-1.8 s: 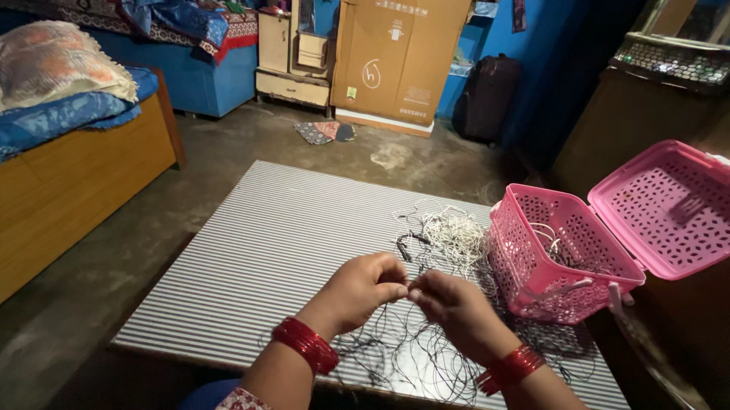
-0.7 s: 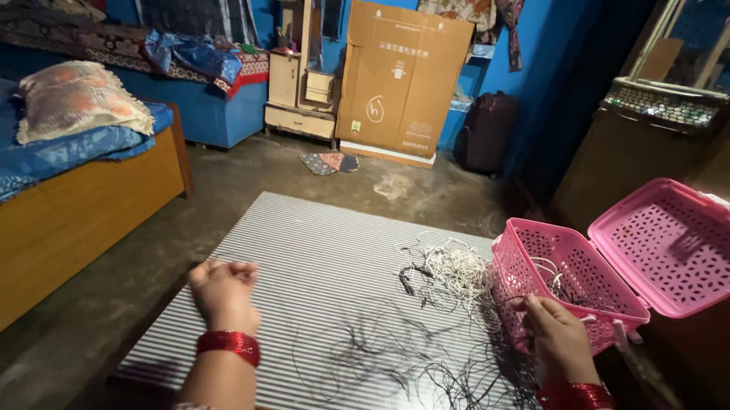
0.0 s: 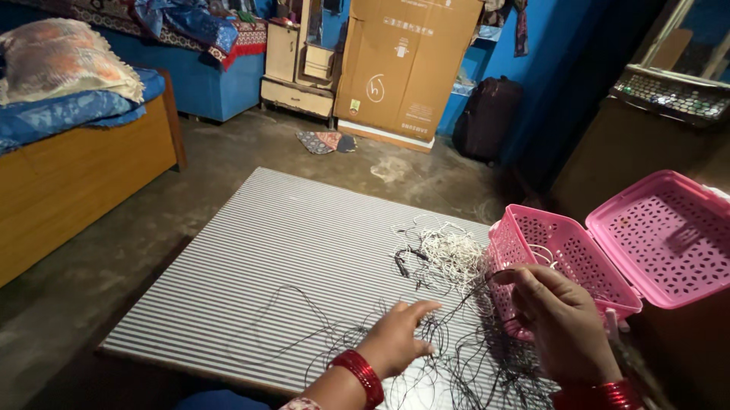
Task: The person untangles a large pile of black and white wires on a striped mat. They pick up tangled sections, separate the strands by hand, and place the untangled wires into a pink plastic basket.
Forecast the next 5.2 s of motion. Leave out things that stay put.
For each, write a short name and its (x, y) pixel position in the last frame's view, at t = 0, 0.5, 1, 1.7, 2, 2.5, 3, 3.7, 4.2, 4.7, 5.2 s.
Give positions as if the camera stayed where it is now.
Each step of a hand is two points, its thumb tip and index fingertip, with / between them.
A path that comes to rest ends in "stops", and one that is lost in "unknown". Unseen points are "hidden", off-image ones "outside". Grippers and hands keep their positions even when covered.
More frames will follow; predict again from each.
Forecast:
tangled black wires: (439, 347) (341, 271) (349, 335) (368, 349) (342, 298) (375, 318) (376, 318) (326, 293) (259, 316) (278, 312) (280, 320)
left hand: (434, 348)/(440, 311) (262, 225)/(268, 227) (134, 249)/(138, 241) (366, 341)/(372, 324) (325, 274)/(335, 265) (366, 273)/(374, 274) (343, 270)/(351, 267) (236, 246)/(239, 237) (156, 254)/(157, 248) (246, 273)/(249, 253) (338, 343)/(366, 331)
right hand: (522, 274)/(500, 279) (571, 279)/(551, 285) (616, 303)/(595, 307) (611, 267)/(592, 268) (669, 305)/(649, 305) (447, 325)/(445, 298) (431, 327)/(420, 333) (552, 291)/(546, 291) (609, 303)/(598, 303) (636, 300)/(627, 300) (711, 279)/(697, 283)

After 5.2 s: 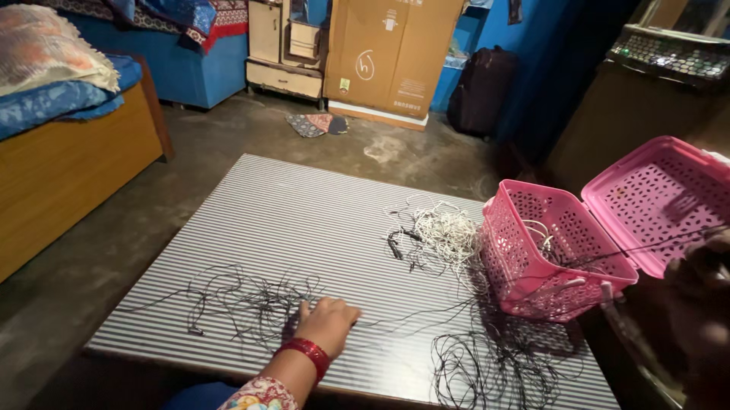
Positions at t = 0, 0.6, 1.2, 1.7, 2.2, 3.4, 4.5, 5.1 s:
tangled black wires: (271, 307) (286, 210) (294, 287) (283, 227) (286, 250) (360, 328) (369, 311) (384, 283)
left hand: (332, 328)/(360, 315) (262, 172)/(262, 166) (450, 294)/(459, 278) (245, 88)/(246, 85) (317, 157)/(323, 155) (370, 311)/(364, 292) (327, 280)/(340, 272) (224, 261)/(240, 252)
right hand: (709, 250)/(695, 254) (674, 249)/(655, 254) (485, 257)/(477, 261) (682, 185)/(671, 187) (614, 237)/(604, 235) (565, 270)/(577, 261) (427, 309)/(425, 313) (490, 285)/(489, 282)

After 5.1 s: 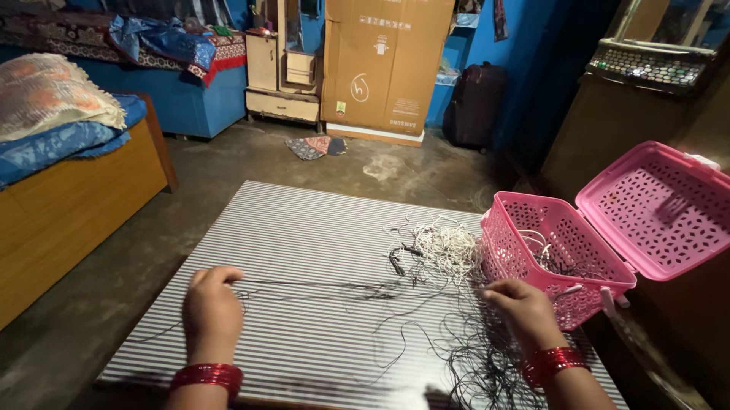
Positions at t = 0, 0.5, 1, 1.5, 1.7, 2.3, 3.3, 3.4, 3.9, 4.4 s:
tangled black wires: (382, 298) (377, 319) (407, 344) (416, 310) (414, 303) (423, 343) (401, 343) (405, 329) (402, 287) (391, 295)
left hand: (223, 284)/(239, 274) (158, 305)/(163, 295) (378, 353)/(383, 316) (292, 286)/(294, 287) (227, 285)/(227, 285) (363, 331)/(376, 319) (389, 329)/(390, 325) (373, 311)/(376, 307) (291, 269)/(299, 260) (275, 208)/(283, 207)
right hand: (488, 295)/(486, 291) (501, 291)/(500, 294) (461, 281)/(457, 290) (546, 278)/(540, 285) (562, 282)/(555, 287) (483, 298)/(494, 281) (419, 347)/(421, 342) (438, 331)/(442, 326) (519, 283)/(524, 281) (542, 231)/(525, 232)

